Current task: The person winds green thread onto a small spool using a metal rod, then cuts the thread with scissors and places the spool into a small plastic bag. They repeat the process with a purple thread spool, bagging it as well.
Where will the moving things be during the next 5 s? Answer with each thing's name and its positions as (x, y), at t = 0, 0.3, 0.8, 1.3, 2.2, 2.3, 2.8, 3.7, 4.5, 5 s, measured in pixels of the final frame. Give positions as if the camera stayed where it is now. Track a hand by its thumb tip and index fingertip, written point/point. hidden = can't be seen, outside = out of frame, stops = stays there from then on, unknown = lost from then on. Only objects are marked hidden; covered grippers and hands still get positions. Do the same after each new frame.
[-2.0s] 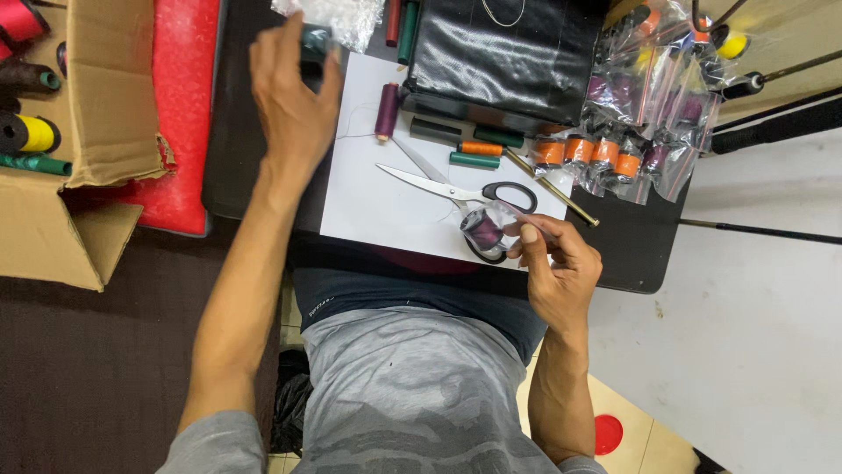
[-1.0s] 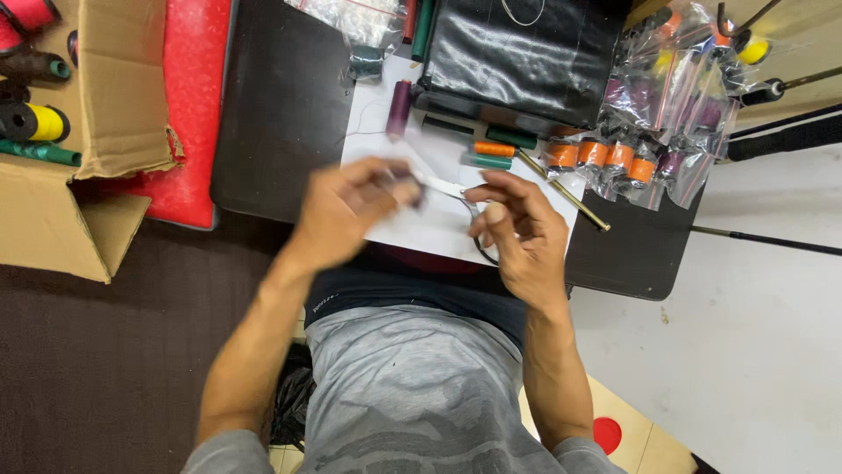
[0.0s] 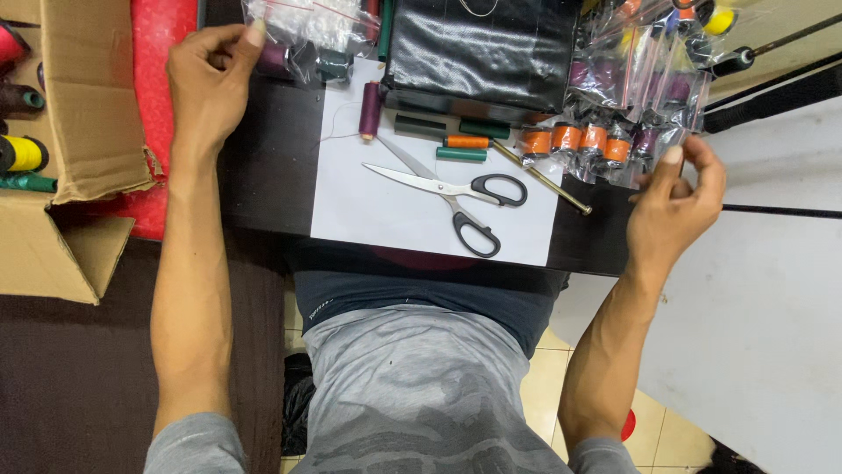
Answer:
purple thread spool in clear zip bag: (676, 88) (676, 88) (666, 86) (734, 128) (256, 77) (257, 69) (275, 79) stops
purple thread spool in clear zip bag: hidden hidden hidden hidden (652, 86) (652, 86) (652, 86) (712, 119) (289, 135) (266, 105)
left hand: (261, 27)/(259, 34) (235, 45)/(226, 39) (262, 55)/(258, 34) (282, 91)/(268, 63) (268, 93)/(245, 82) (268, 85)/(243, 74) (255, 68)/(222, 48) (212, 75)/(217, 62) (310, 156)/(287, 133) (296, 123)/(229, 96)
right hand: (680, 151)/(687, 144) (653, 136)/(694, 73) (671, 112)/(682, 76) (755, 157)/(761, 123) (479, 212)/(475, 188) (499, 212)/(497, 189) (649, 139)/(656, 117) (716, 138)/(720, 112) (426, 213)/(421, 187) (467, 219)/(459, 203)

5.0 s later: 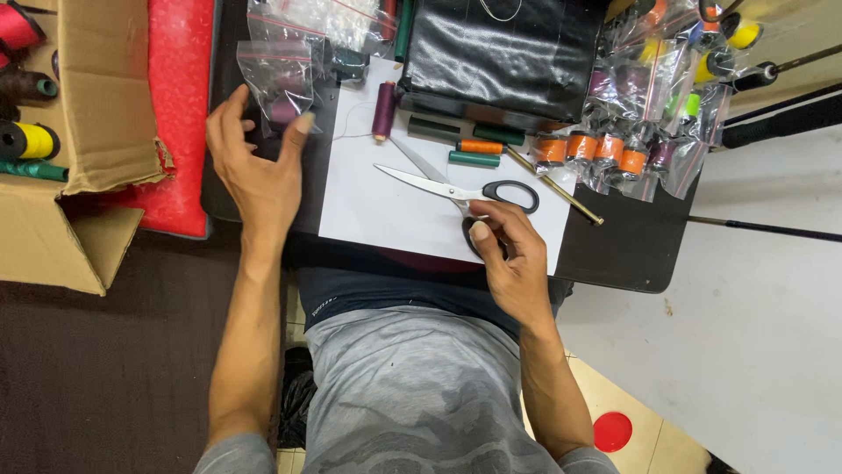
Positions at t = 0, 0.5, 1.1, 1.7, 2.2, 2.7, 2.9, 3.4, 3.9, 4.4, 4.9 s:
purple thread spool in clear zip bag: (280, 100) (282, 98) (283, 93) (277, 55) stops
purple thread spool in clear zip bag: hidden hidden hidden (684, 94) (587, 177) (378, 212) (320, 177) (276, 122) (274, 118) (273, 123) (269, 103)
purple thread spool in clear zip bag: hidden hidden hidden hidden (604, 84) (604, 84) (604, 84) (604, 84) (604, 84) (633, 92) (477, 200)
left hand: (309, 119)/(242, 89) (321, 104)/(241, 69) (320, 110)/(235, 70) (248, 115)/(234, 94) (356, 176)/(326, 145) (398, 229)/(360, 186) (345, 186)/(296, 156) (303, 134)/(239, 111) (319, 125)/(237, 101) (290, 129)/(223, 107) (441, 235)/(384, 185)
right hand: (478, 225)/(470, 208) (488, 229)/(479, 212) (608, 191)/(611, 172) (706, 102)/(681, 100) (636, 185)/(620, 161) (409, 215)/(390, 208) (408, 220)/(393, 201) (436, 225)/(417, 216) (608, 167)/(609, 152) (667, 99)/(663, 112) (508, 199)/(511, 200)

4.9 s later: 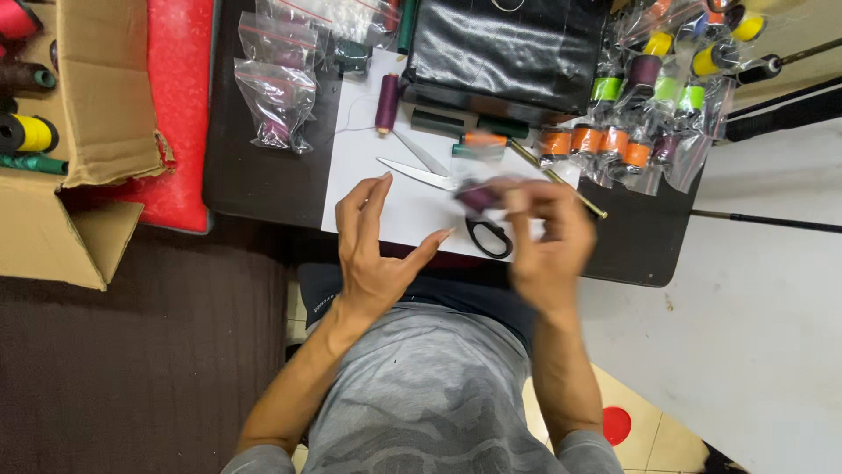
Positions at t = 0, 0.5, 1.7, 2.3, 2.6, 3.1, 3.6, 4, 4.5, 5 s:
purple thread spool in clear zip bag: (482, 192) (311, 185) (267, 145) (266, 143) (259, 102) stops
purple thread spool in clear zip bag: (643, 72) (643, 72) (643, 72) (680, 91) (571, 162) (374, 225) (268, 170) (263, 159) stops
left hand: (444, 229)/(387, 178) (336, 203)/(303, 187) (290, 167)/(246, 148) (286, 168)/(232, 150) (363, 219)/(305, 188) (390, 237)/(362, 212) (293, 178)/(253, 171) (292, 165)/(243, 156) (304, 184)/(209, 167) (387, 139)/(378, 108)
right hand: (512, 192)/(514, 193) (407, 214)/(404, 192) (674, 77)/(692, 76) (713, 94)/(716, 113) (593, 150)/(610, 165) (389, 218)/(401, 186) (406, 213)/(408, 197) (427, 217)/(426, 201) (475, 227)/(475, 210) (592, 224)/(596, 214)

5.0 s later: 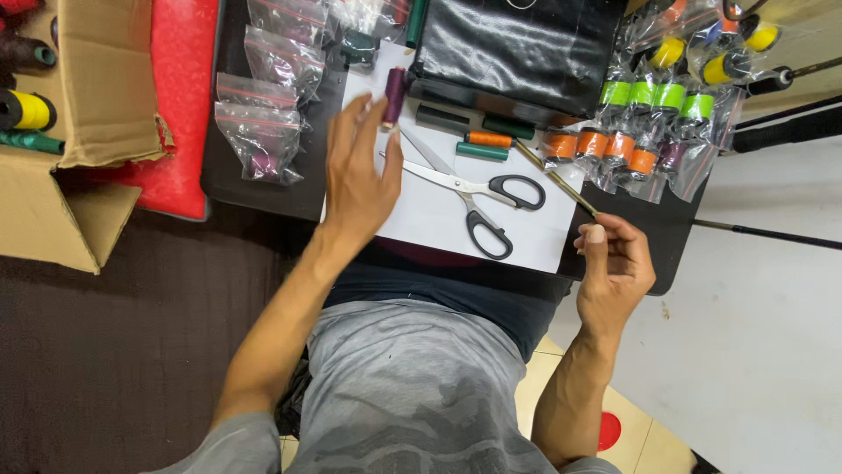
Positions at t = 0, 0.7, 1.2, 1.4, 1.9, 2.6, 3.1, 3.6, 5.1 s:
purple thread spool in clear zip bag: (262, 147) (262, 147) (262, 147) (262, 147) (262, 147) (272, 135) (265, 110) stops
purple thread spool in clear zip bag: (676, 158) (676, 158) (676, 158) (684, 160) (684, 163) (684, 166) (730, 178) (330, 185) (266, 165)
orange thread spool in clear zip bag: (642, 161) (642, 161) (642, 161) (642, 161) (640, 177) stops
dark green thread spool in clear bag: (359, 47) (367, 26) stops
left hand: (391, 133)/(383, 101) (386, 85)/(380, 56) (306, 199)/(313, 181) (253, 211)/(253, 194) (285, 194)/(237, 170) (292, 173)/(252, 153) (295, 174)/(242, 151) (243, 202)/(227, 184) (295, 191)/(246, 179)
right hand: (594, 228)/(599, 218) (637, 209)/(639, 202) (688, 163)/(702, 160) (683, 154)/(692, 154) (666, 167)/(684, 162) (673, 172)/(693, 169) (705, 184)/(736, 189) (339, 210)/(338, 203) (378, 246)/(376, 226)

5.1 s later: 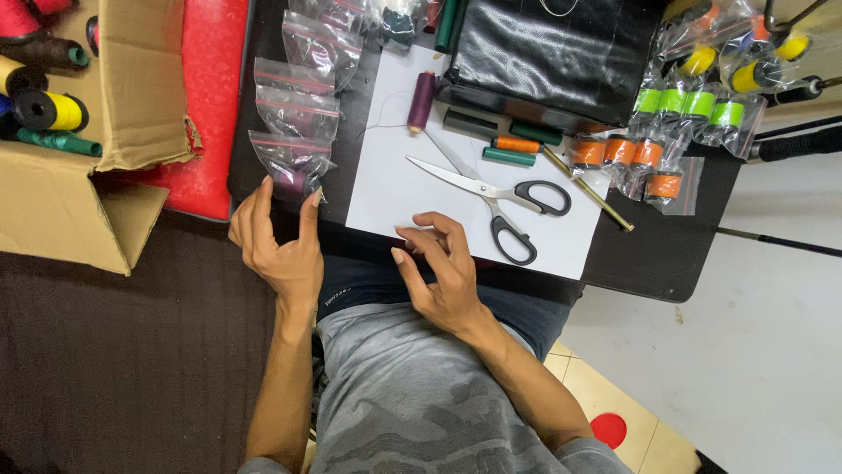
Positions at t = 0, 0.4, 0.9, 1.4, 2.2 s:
left hand: (316, 194)/(269, 182) (315, 188)/(266, 173) (295, 195)/(250, 176) (291, 229)/(275, 210) (419, 74)/(412, 42)
right hand: (400, 250)/(399, 231) (407, 256)/(409, 237) (445, 263)/(447, 246) (515, 250)/(513, 244) (527, 248)/(523, 245)

